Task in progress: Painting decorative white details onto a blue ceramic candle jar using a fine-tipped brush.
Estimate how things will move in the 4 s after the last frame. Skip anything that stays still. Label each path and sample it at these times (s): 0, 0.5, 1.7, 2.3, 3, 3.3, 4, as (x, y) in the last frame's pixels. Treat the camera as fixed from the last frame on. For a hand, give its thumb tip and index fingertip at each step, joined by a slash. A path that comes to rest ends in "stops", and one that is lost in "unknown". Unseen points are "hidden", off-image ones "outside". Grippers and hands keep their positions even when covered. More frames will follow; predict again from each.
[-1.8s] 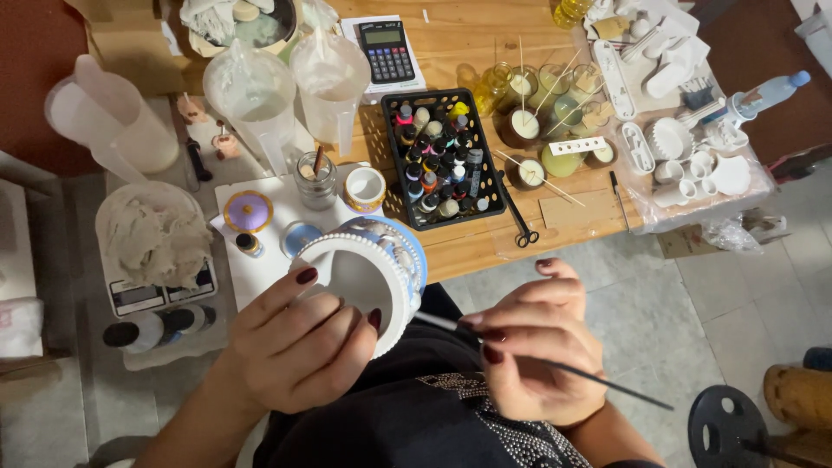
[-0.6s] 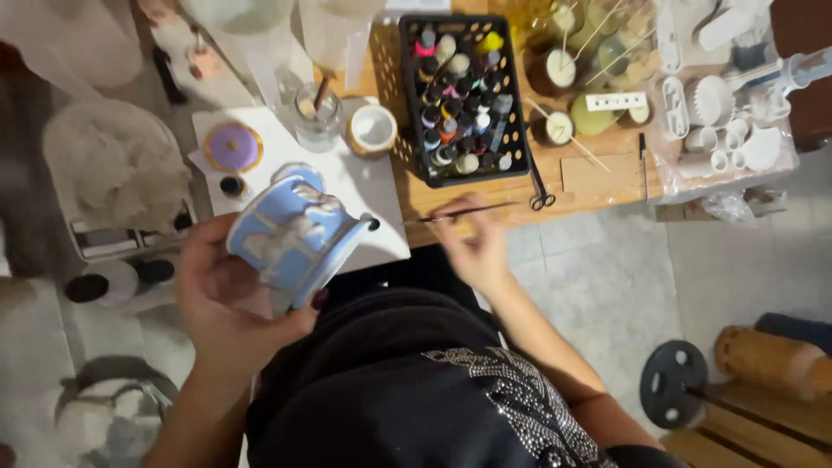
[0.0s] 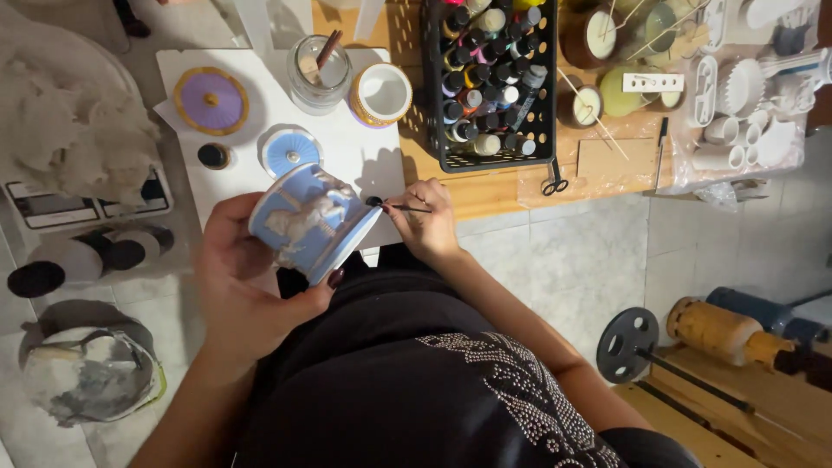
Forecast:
blue ceramic carousel jar: (315, 225) (330, 235) (420, 326) (422, 331) (430, 330) (429, 326) (423, 325)
thin black paintbrush: (404, 208) (430, 195) (666, 390) (667, 399) (681, 417) (668, 393) (672, 424)
left hand: (332, 280)/(279, 201) (345, 292)/(300, 207) (351, 355)/(471, 266) (357, 354)/(484, 273) (362, 355)/(484, 272) (362, 356)/(483, 265) (370, 371)/(480, 275)
right hand: (386, 209)/(391, 202) (409, 201)/(413, 199) (557, 377)/(571, 367) (561, 375)/(574, 369) (566, 398)/(579, 392) (565, 372)/(577, 366) (558, 385)/(571, 381)

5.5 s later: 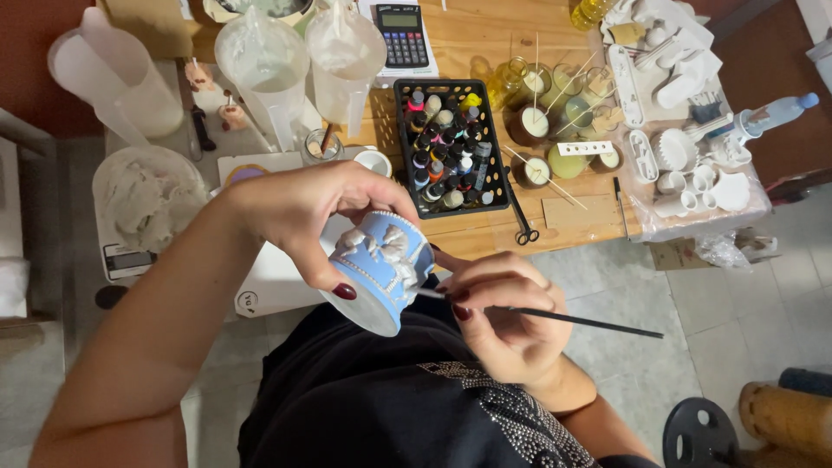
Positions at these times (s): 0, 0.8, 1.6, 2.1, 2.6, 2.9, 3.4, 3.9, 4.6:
blue ceramic carousel jar: (376, 272) (334, 267) (309, 273) (325, 271) (348, 293) stops
thin black paintbrush: (538, 313) (517, 224) (392, 259) (423, 232) (505, 278) (530, 291) (522, 298) (521, 299) (523, 308)
left hand: (344, 299)/(412, 237) (282, 287)/(350, 221) (257, 280)/(317, 224) (286, 280)/(333, 222) (316, 312)/(372, 251) (331, 335)/(378, 264) (336, 336)/(372, 279) stops
right hand: (462, 300)/(466, 295) (474, 227)/(472, 217) (379, 267)/(377, 258) (407, 246)/(405, 240) (456, 295)/(448, 284) (460, 304)/(458, 290) (456, 310)/(453, 298) (450, 310)/(448, 301) (450, 317)/(446, 305)

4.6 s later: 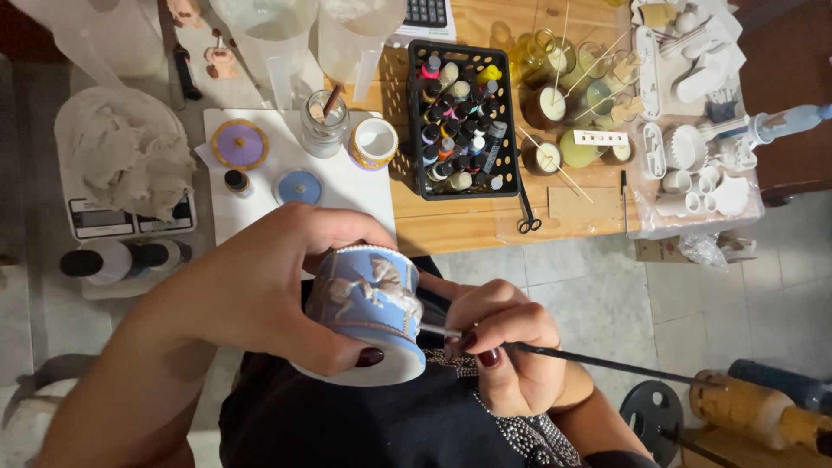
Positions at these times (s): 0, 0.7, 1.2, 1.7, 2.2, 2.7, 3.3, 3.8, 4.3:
blue ceramic carousel jar: (364, 313) (372, 322) stops
thin black paintbrush: (569, 356) (554, 379) (563, 362) (567, 362) (566, 371) (568, 372) (569, 364) (567, 367) (566, 355)
left hand: (350, 360)/(391, 292) (347, 369)/(394, 293) (348, 378)/(397, 294) (348, 374)/(393, 297) (347, 370)/(393, 293) (351, 372)/(395, 297) (348, 372)/(393, 290) (345, 371)/(393, 284) (341, 372)/(395, 287)
right hand: (481, 350)/(478, 336) (475, 368)/(474, 357) (492, 371)/(493, 354) (483, 363)/(482, 345) (479, 368)/(477, 345) (479, 369)/(478, 347) (478, 367)/(476, 347) (480, 365)/(478, 346) (480, 353)/(476, 337)

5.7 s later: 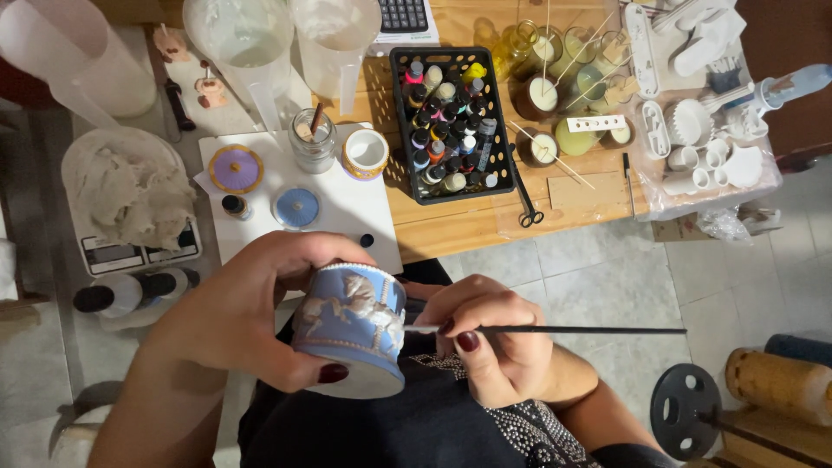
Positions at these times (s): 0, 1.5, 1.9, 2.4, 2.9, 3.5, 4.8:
blue ceramic carousel jar: (350, 329) (381, 261) (314, 252) (321, 237) (326, 239) (351, 234) (402, 305)
thin black paintbrush: (543, 329) (466, 269) (455, 233) (413, 246) (412, 249) (529, 206) outside
left hand: (320, 379)/(370, 284) (346, 302)/(360, 275) (284, 289)/(294, 257) (302, 274)/(313, 243) (308, 276)/(318, 247) (344, 301)/(347, 269) (381, 403)/(405, 409)
right hand: (463, 333)/(456, 319) (433, 283)/(435, 184) (424, 229)/(406, 230) (391, 249)/(390, 244) (387, 257)/(386, 248) (517, 211)/(513, 195) (570, 417)/(606, 430)

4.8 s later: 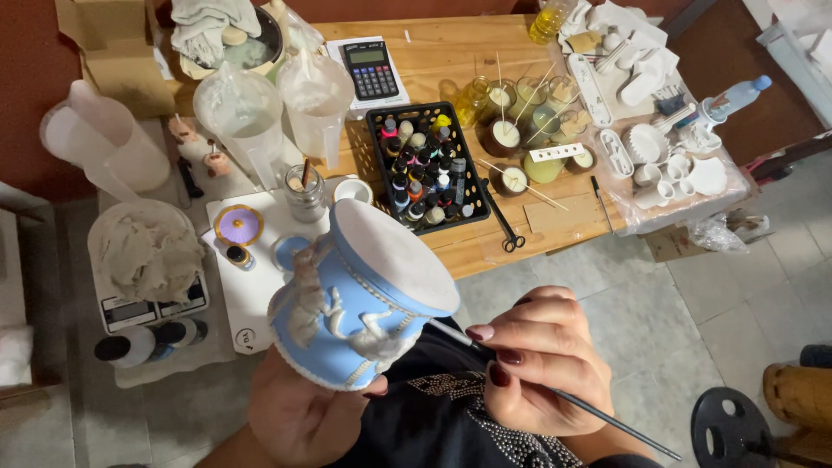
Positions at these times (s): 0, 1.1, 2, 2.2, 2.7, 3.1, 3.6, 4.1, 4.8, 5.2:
blue ceramic carousel jar: (361, 294) (365, 297) (362, 297) (362, 297) (361, 297) (360, 296) (358, 294) (361, 283) (359, 276) (356, 275)
thin black paintbrush: (555, 390) (557, 395) (552, 398) (549, 400) (546, 401) (544, 403) (553, 390) (550, 391) (536, 397) (533, 396)
left hand: (352, 380)/(370, 381) (357, 381)/(378, 380) (364, 378)/(377, 382) (363, 377)/(376, 382) (368, 377)/(376, 380) (369, 377)/(376, 380) (360, 378)/(369, 378) (348, 369)/(349, 348) (349, 363)/(344, 319) (347, 359)/(341, 318)
right hand: (496, 353)/(515, 349) (497, 353)/(514, 352) (492, 361)/(512, 357) (491, 364)/(513, 361) (486, 367)/(510, 364) (486, 364)/(508, 360) (492, 355)/(510, 354) (492, 348)/(511, 350) (487, 354)/(504, 356) (481, 354)/(499, 353)

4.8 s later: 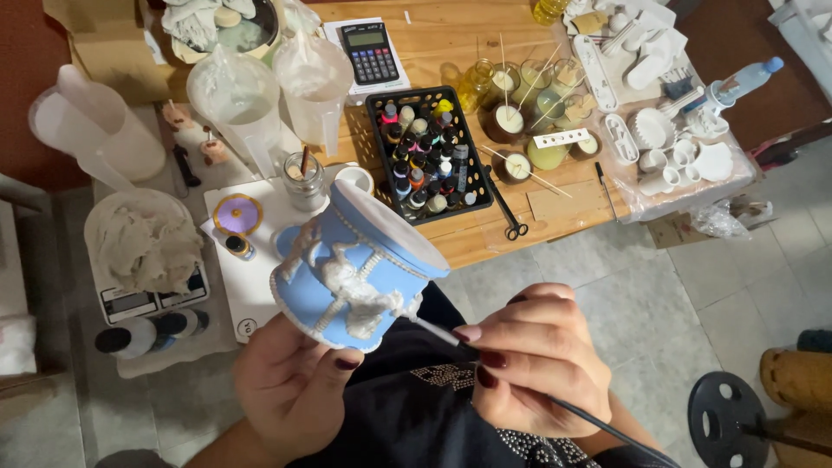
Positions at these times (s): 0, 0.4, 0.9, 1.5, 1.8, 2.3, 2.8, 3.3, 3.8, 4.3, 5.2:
thin black paintbrush: (538, 393) (536, 391) (552, 392) (540, 390) (553, 381) (492, 312) (495, 329) (513, 367) (531, 385) (530, 382) (538, 384)
left hand: (346, 356)/(341, 311) (344, 352)/(338, 311) (350, 353)/(345, 321) (355, 356)/(356, 346) (353, 356)/(353, 336) (348, 340)/(342, 334) (350, 342)/(343, 333) (348, 342)/(347, 319) (355, 346)/(362, 348) (353, 347)/(359, 358) (355, 353)/(364, 357)
right hand: (488, 348)/(506, 351) (482, 348)/(500, 347) (493, 355)/(510, 351) (484, 351)/(506, 351) (498, 349)/(516, 345) (488, 324)/(471, 305) (476, 333)/(472, 315) (489, 353)/(491, 348) (499, 375)/(495, 350) (502, 376)/(495, 351) (511, 378)/(501, 352)

